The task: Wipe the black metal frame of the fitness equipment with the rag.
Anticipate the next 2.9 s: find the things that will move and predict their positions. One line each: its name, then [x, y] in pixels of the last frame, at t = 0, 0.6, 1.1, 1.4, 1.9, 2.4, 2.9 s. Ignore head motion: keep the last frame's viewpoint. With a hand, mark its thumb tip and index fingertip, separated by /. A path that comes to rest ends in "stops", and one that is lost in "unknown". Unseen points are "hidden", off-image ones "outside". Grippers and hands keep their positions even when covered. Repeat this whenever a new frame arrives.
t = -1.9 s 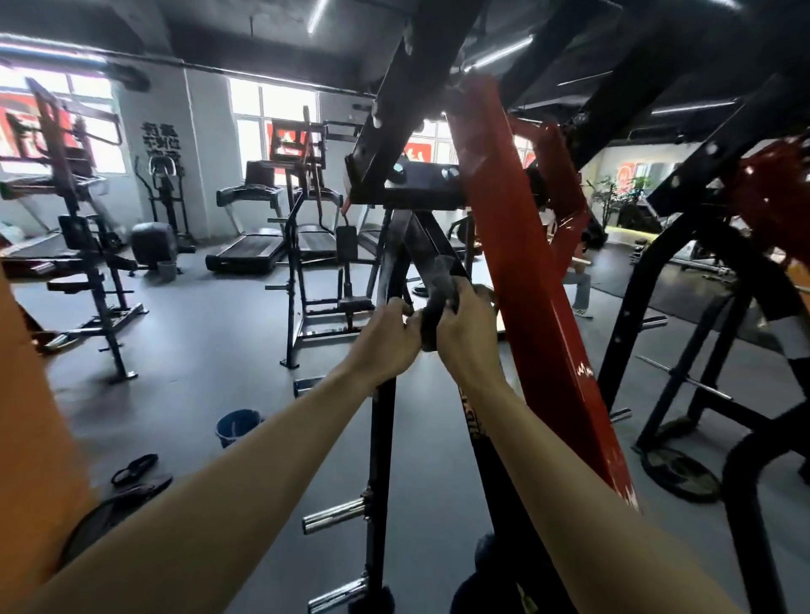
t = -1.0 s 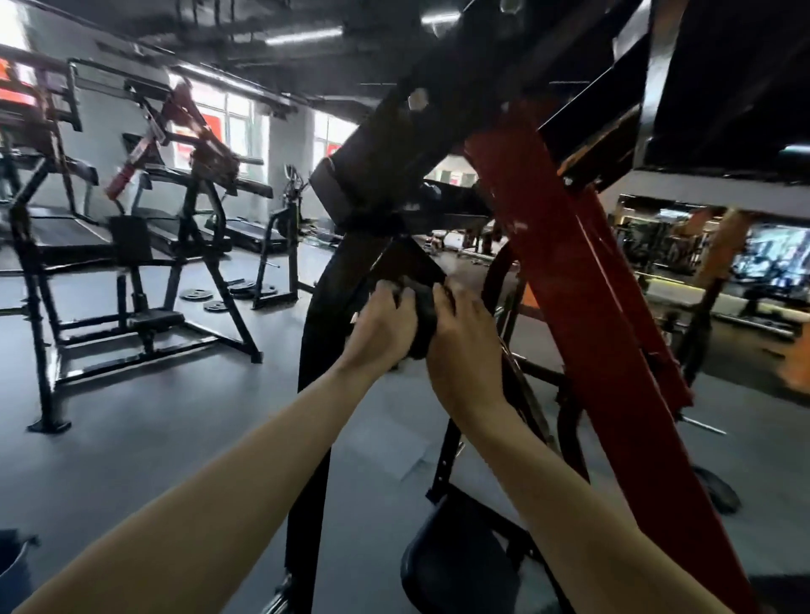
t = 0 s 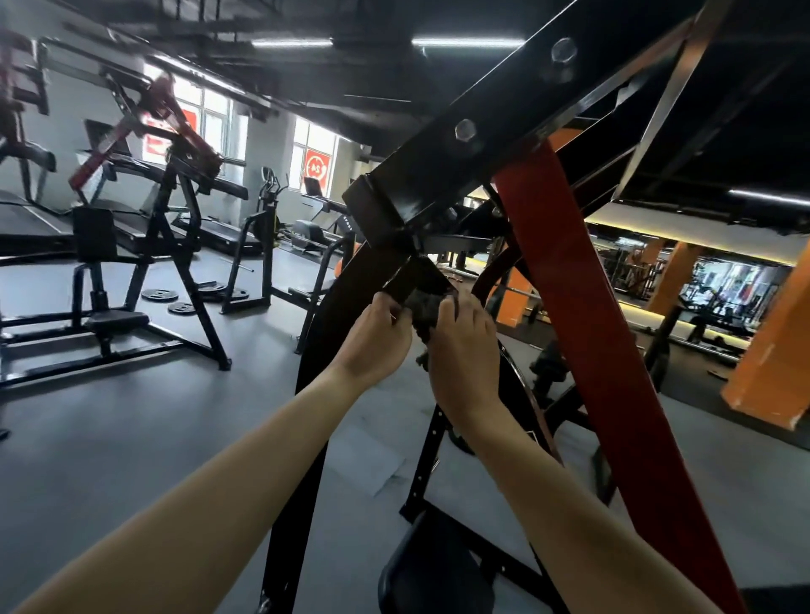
dark grey rag: [424, 311] [409, 292] [403, 281] [426, 289] [451, 301] [455, 306] [461, 313]
left hand: [407, 306]/[407, 313] [400, 317]/[401, 322] [393, 313]/[394, 315] [406, 309]/[406, 314] [433, 308]/[432, 286] [438, 329]/[447, 277] [437, 337]/[448, 278]
right hand: [441, 337]/[448, 306] [426, 329]/[446, 287] [412, 296]/[438, 277] [430, 285]/[448, 297] [478, 292]/[479, 307] [478, 297]/[474, 318] [489, 314]/[485, 332]

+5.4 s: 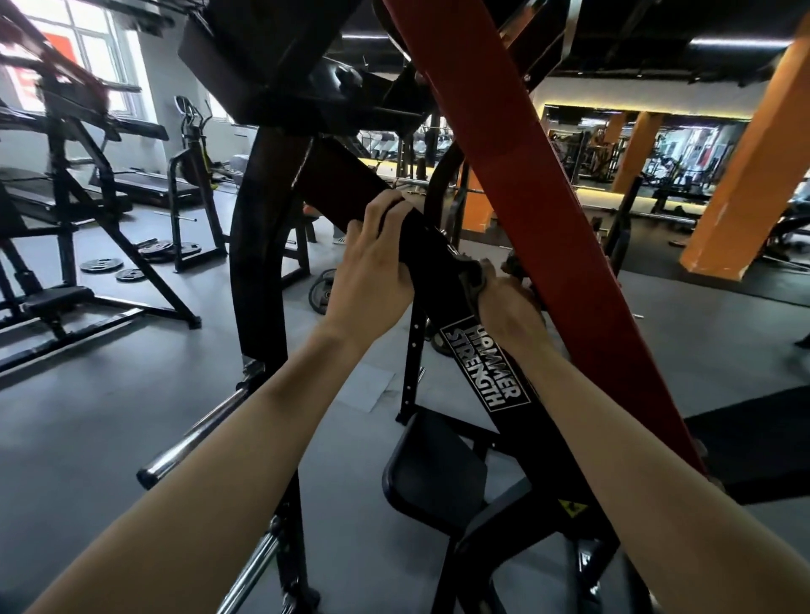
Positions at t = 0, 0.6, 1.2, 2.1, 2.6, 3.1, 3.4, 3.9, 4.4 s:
dark grey rag: [470, 275] [440, 258] [418, 249] [436, 299] [477, 338] [533, 382] [505, 358] [497, 368] [481, 341]
left hand: [406, 255]/[415, 207] [403, 265]/[407, 206] [397, 272]/[404, 206] [392, 317]/[396, 282] [426, 329]/[432, 333] [473, 374]/[478, 358] [484, 373]/[487, 355] [487, 382]/[484, 362] [484, 373]/[484, 361]
right hand: [491, 276]/[487, 285] [465, 248]/[464, 265] [423, 265]/[438, 226] [421, 302]/[455, 280] [488, 333]/[501, 325] [557, 384]/[547, 397] [533, 357]/[516, 354] [516, 374]/[525, 359] [491, 346]/[510, 319]

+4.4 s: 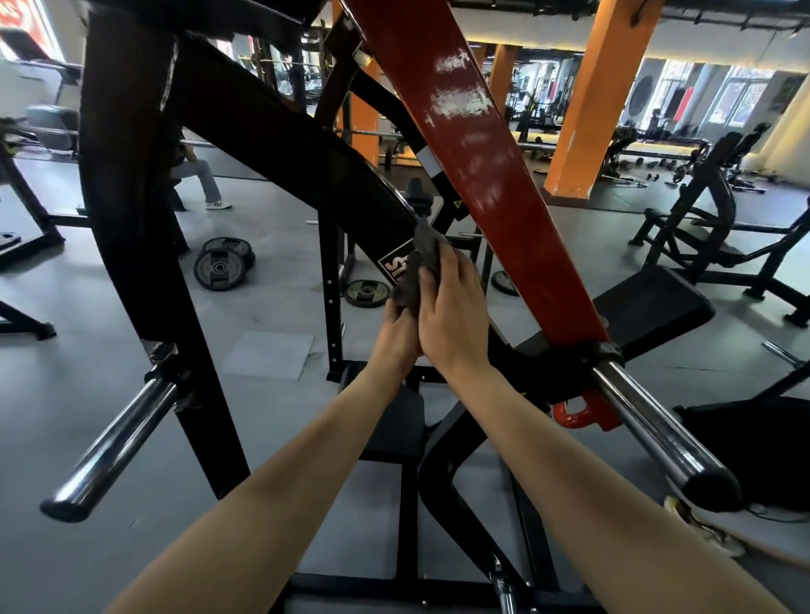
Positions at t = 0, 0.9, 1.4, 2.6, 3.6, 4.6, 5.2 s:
dark grey rag: [419, 266] [485, 328] [483, 330] [411, 388] [421, 430] [451, 362] [467, 362]
left hand: [426, 296]/[422, 287] [429, 330]/[433, 311] [447, 347]/[451, 336] [376, 364]/[377, 374] [410, 401]/[419, 396] [412, 344]/[400, 331] [422, 310]/[453, 307]
right hand: [430, 267]/[442, 239] [482, 336]/[489, 318] [485, 343]/[491, 320] [431, 390]/[435, 376] [414, 377]/[424, 386] [466, 347]/[478, 346] [475, 349]/[488, 340]

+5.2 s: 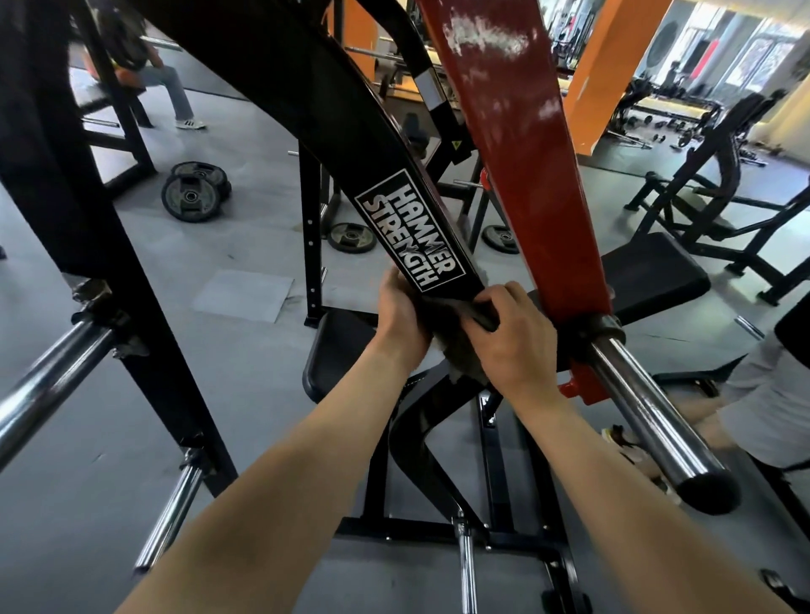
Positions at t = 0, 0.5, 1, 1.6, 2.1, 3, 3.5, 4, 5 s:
dark grey rag: [452, 327] [460, 324] [468, 338] [467, 348] [467, 346] [470, 354] [477, 384] [478, 378] [466, 392]
left hand: [406, 262]/[442, 262] [408, 276]/[450, 279] [434, 304]/[449, 300] [438, 318]/[447, 311] [438, 316]/[451, 313] [445, 314]/[453, 311] [445, 362]/[459, 341] [463, 389]/[462, 360] [457, 387]/[456, 361]
right hand: [463, 313]/[478, 303] [477, 312]/[489, 306] [490, 328]/[492, 315] [491, 338]/[495, 326] [489, 331]/[493, 319] [496, 348]/[503, 335] [505, 378]/[511, 364] [498, 380]/[512, 365] [486, 401]/[489, 398]

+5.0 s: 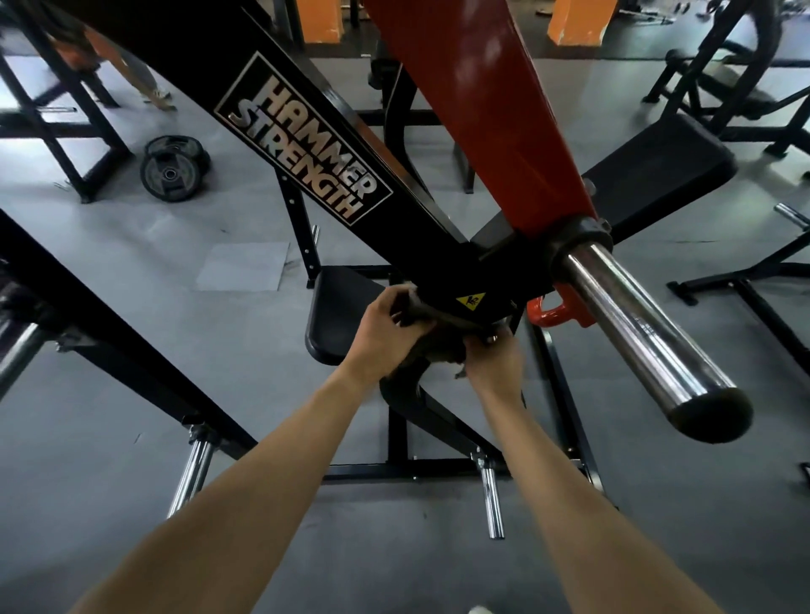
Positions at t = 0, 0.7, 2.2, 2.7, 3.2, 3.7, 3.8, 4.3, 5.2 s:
dark grey rag: [442, 332] [437, 334] [407, 404] [418, 404] [399, 425] [400, 419] [401, 435] [399, 433] [415, 432]
left hand: [428, 328]/[423, 300] [417, 350]/[423, 312] [406, 402]/[396, 388] [414, 422]/[411, 396] [392, 392]/[397, 382] [391, 394]/[396, 381] [391, 394]/[395, 381] [387, 394]/[394, 381] [396, 408]/[395, 397]
right hand: [467, 339]/[470, 334] [457, 336]/[454, 323] [434, 391]/[424, 390] [440, 395]/[428, 397] [433, 384]/[424, 381] [428, 390]/[422, 391] [426, 403]/[421, 406] [410, 410]/[424, 389] [424, 408]/[424, 395]

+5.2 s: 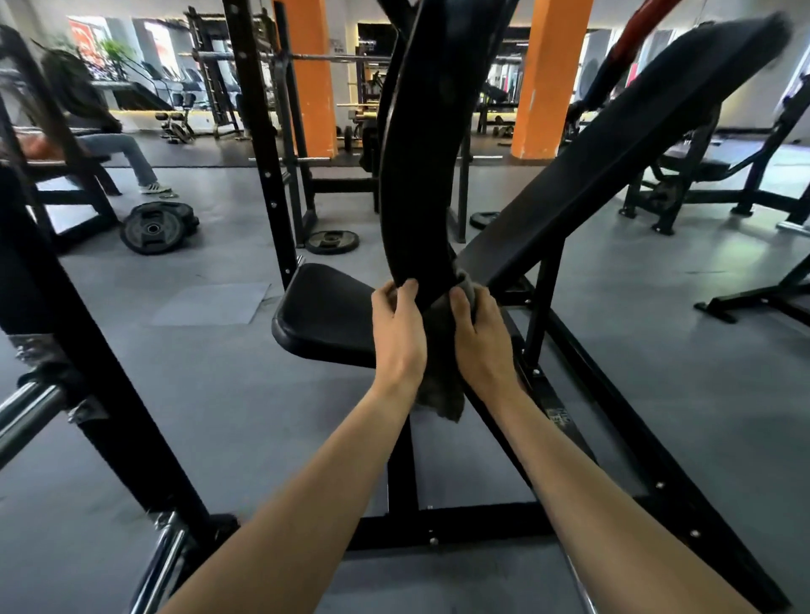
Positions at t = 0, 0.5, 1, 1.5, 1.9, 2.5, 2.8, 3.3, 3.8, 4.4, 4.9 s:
dark grey rag: [443, 354] [484, 379] [499, 408] [501, 412] [504, 426] [493, 402] [475, 399] [499, 414] [513, 433] [527, 450] [538, 458]
left hand: [411, 283]/[407, 280] [487, 340]/[454, 349] [511, 351]/[458, 365] [511, 358]/[464, 365] [501, 372]/[467, 372] [484, 428]/[476, 416] [434, 392]/[434, 390] [463, 389]/[483, 385] [474, 412]/[488, 411] [532, 411]/[493, 419] [539, 412]/[486, 416]
right hand: [458, 290]/[455, 290] [495, 311]/[466, 326] [503, 343]/[478, 356] [519, 373]/[500, 388] [517, 376]/[498, 386] [516, 360]/[502, 352] [510, 374]/[504, 363] [511, 419]/[525, 384] [529, 441]/[536, 412] [548, 427]/[530, 429] [549, 430]/[540, 446]

